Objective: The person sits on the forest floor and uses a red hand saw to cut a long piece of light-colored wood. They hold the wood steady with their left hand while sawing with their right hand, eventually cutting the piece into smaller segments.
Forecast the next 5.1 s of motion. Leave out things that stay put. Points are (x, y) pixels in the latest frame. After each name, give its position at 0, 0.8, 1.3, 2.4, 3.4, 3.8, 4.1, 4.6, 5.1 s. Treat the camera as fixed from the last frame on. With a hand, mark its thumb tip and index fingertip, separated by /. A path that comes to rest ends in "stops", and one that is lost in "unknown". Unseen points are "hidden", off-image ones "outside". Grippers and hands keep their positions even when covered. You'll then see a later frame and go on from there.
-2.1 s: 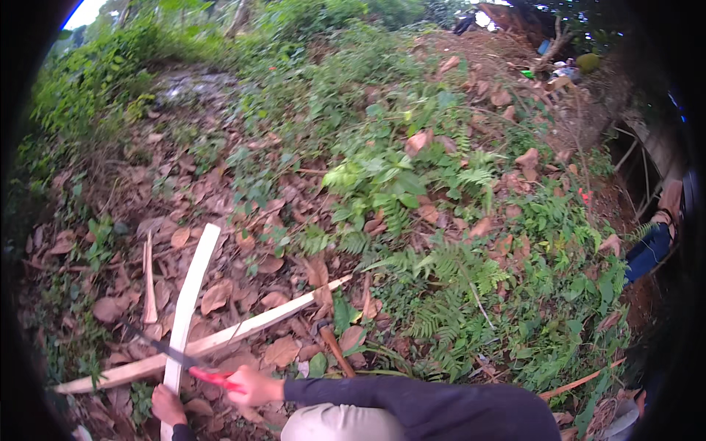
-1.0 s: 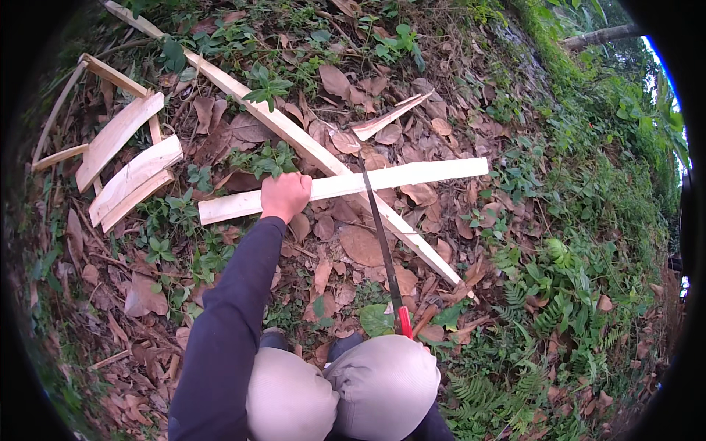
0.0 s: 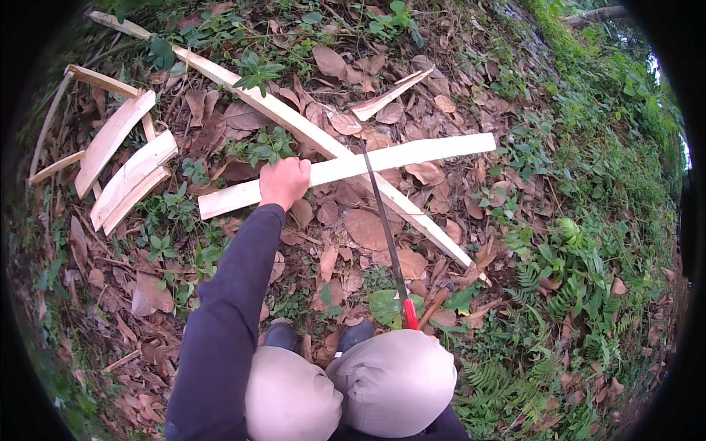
red-handled hand saw: (399, 280) (377, 210) (391, 283) (375, 238) (380, 255) (380, 215) (382, 249) (367, 194) (394, 277)
wide pale wooden plank: (349, 166) (347, 164) (343, 166) (346, 165) (343, 165) (346, 166) (337, 158) (348, 161) (347, 165)
left hand: (300, 160)/(294, 173) (297, 163)/(291, 177) (297, 164)/(290, 174) (291, 169)/(284, 174) (286, 165)/(280, 174) (295, 164)/(288, 171) (287, 163)/(281, 172) (299, 164)/(291, 173) (318, 180)/(297, 174)
right hand: (394, 314)/(399, 323) (382, 283)/(386, 295) (386, 307)/(386, 311) (380, 284)/(382, 292) (379, 287)/(379, 292) (383, 267)/(384, 275) (384, 291)/(385, 301) (372, 257)/(376, 267) (392, 333)/(401, 340)

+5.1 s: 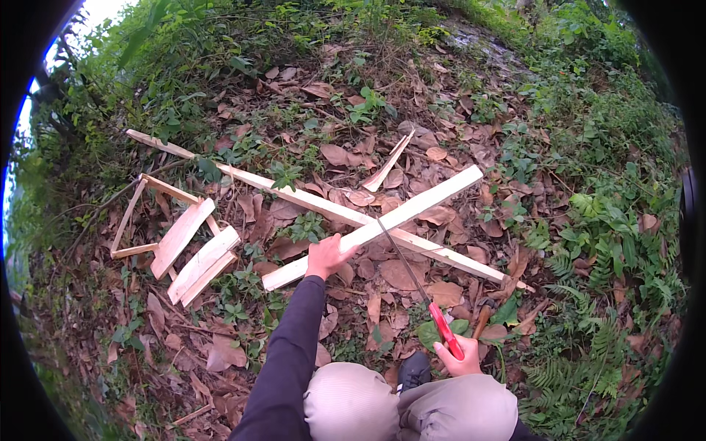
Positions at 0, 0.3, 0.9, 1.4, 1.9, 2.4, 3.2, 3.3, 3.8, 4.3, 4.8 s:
red-handled hand saw: (427, 300) (431, 289) (431, 281) (423, 296) (415, 275) (415, 273) (422, 281) stops
wide pale wooden plank: (374, 228) (373, 228) (371, 220) (372, 227) (367, 216) (364, 225) stops
left hand: (354, 245)/(338, 245) (350, 248)/(345, 234) (341, 237)/(335, 224) (334, 248)/(329, 241) (345, 236)/(329, 228) (347, 242)/(329, 232) (333, 239)/(330, 232) (335, 243)/(327, 242) (326, 239)/(320, 234) stops
right hand: (436, 347)/(447, 353) (431, 343)/(442, 340) (438, 323)/(442, 336) (428, 343)/(436, 350) (424, 317)/(429, 328) (423, 316)/(429, 327) (433, 324)/(437, 336) (433, 322)/(436, 335) (429, 321)/(430, 330) stops

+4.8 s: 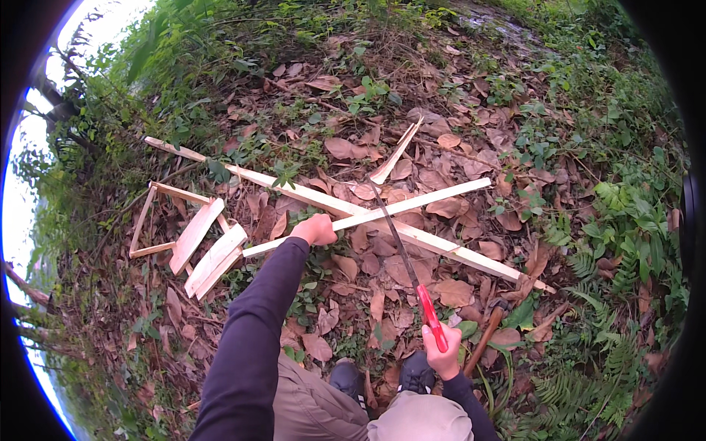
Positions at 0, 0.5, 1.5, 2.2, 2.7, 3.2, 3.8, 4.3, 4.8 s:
red-handled hand saw: (416, 282) (408, 262) (415, 287) (418, 284) (421, 269) (436, 276) (420, 278) (434, 266) (435, 260)
left hand: (330, 236)/(326, 231) (331, 240)/(326, 235) (340, 240)/(333, 234) (362, 230)/(339, 232) (366, 234)/(343, 240) (356, 238)/(351, 223) (345, 253)/(326, 245) (365, 234)/(341, 225) (352, 221)/(335, 202)
right hand: (424, 325)/(425, 332) (415, 309)/(419, 319) (422, 334)/(428, 344) (424, 330)/(430, 341) (431, 314)/(434, 326) (442, 323)/(446, 336) (426, 322)/(432, 333) (440, 307)/(440, 316) (445, 300)/(446, 313)

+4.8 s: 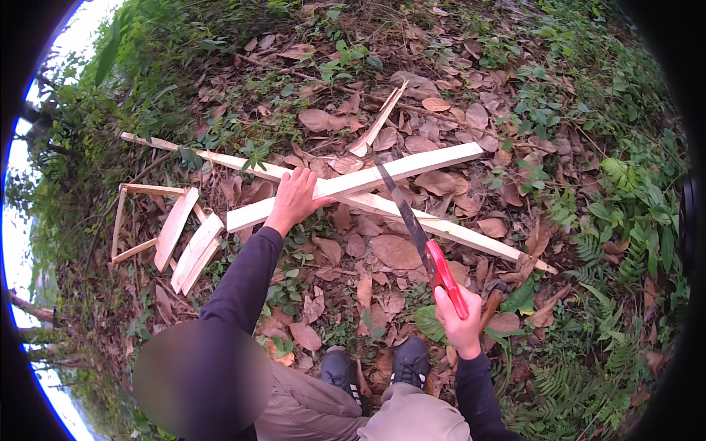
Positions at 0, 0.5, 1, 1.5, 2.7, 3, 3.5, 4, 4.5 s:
red-handled hand saw: (426, 245) (419, 240) (417, 239) (398, 235) (393, 245) (392, 235) (414, 260) (407, 245) (529, 328)
left hand: (334, 199)/(314, 180) (354, 188)/(339, 176) (345, 183)/(337, 178) (340, 179)/(331, 185) (345, 171)/(338, 174) (346, 178)/(339, 186) (352, 172)/(344, 182) (347, 175)/(340, 187) (367, 191)/(375, 185)
right hand: (437, 291)/(439, 305) (429, 290)/(431, 303) (425, 292)/(427, 301) (409, 287)/(411, 297) (404, 298)/(406, 310) (404, 288)/(405, 305) (429, 308)/(426, 316) (427, 291)/(425, 307) (532, 376)/(520, 392)

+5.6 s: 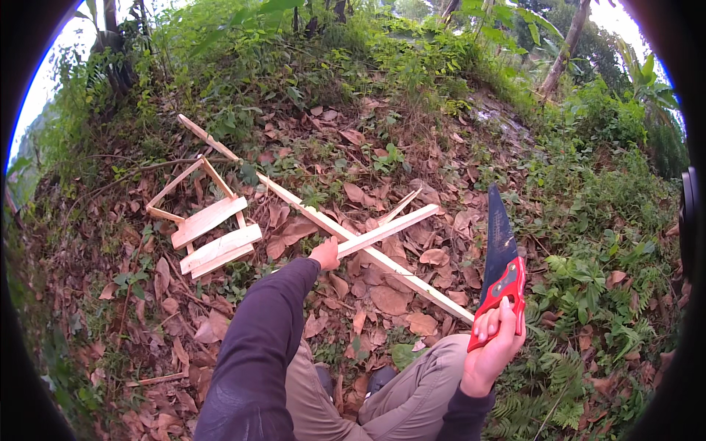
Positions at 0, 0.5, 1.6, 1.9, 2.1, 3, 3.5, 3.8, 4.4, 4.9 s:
red-handled hand saw: (501, 270) (498, 270) (485, 275) (484, 274) (481, 275) (406, 296) (406, 267) (372, 292) (379, 306) (374, 302)
wide pale wooden plank: (354, 245) (353, 252) (353, 243) (343, 246) (337, 249) (334, 255) stops
left hand: (337, 262)/(334, 244) (324, 272)/(321, 261) (313, 278)/(311, 256) (318, 262)/(311, 243) (313, 267)/(303, 248) (310, 272)/(300, 259) (319, 254)/(312, 254) (312, 255)/(309, 265) stops
right hand: (509, 302)/(504, 314) (505, 299)/(500, 312) (495, 306)/(495, 320) (493, 305)/(494, 319) (493, 307)/(495, 321) (436, 318)/(440, 322) (460, 287)/(449, 310) (393, 321)/(392, 328) (386, 335)/(389, 341) (385, 337)/(395, 342)

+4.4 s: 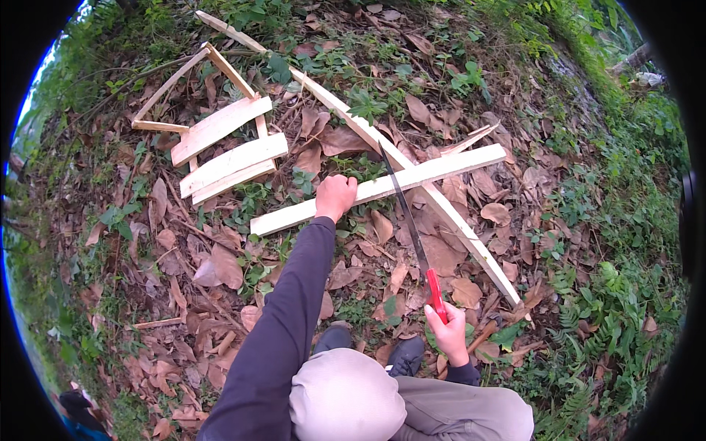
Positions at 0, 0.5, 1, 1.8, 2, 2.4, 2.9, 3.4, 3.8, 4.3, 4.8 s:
red-handled hand saw: (425, 267) (423, 264) (426, 282) (435, 298) (427, 275) (422, 259) (434, 296) (425, 300) (429, 289) (416, 251) (386, 274)
wide pale wooden plank: (378, 187) (377, 186) (378, 187) (381, 187) (379, 188) (379, 188) (379, 188) (385, 195) (381, 190) (364, 158) (355, 170)
left hand: (351, 177)/(345, 188) (352, 178)/(345, 187) (351, 180)/(345, 189) (362, 204)/(355, 188) (359, 200)/(355, 183) (358, 202)/(354, 187) (357, 201)/(354, 185) (359, 207)/(357, 197) (359, 202)/(354, 192) (363, 176)/(341, 167) (340, 187)/(322, 176)
right hand: (427, 308)/(428, 315) (428, 317)/(438, 324) (428, 330)/(436, 338) (434, 341)/(438, 351) (433, 326)/(437, 336) (431, 313)/(434, 323) (440, 338)/(442, 345) (429, 343)/(434, 352) (427, 347)/(442, 351) (430, 327)/(445, 327) (388, 343)/(395, 331)

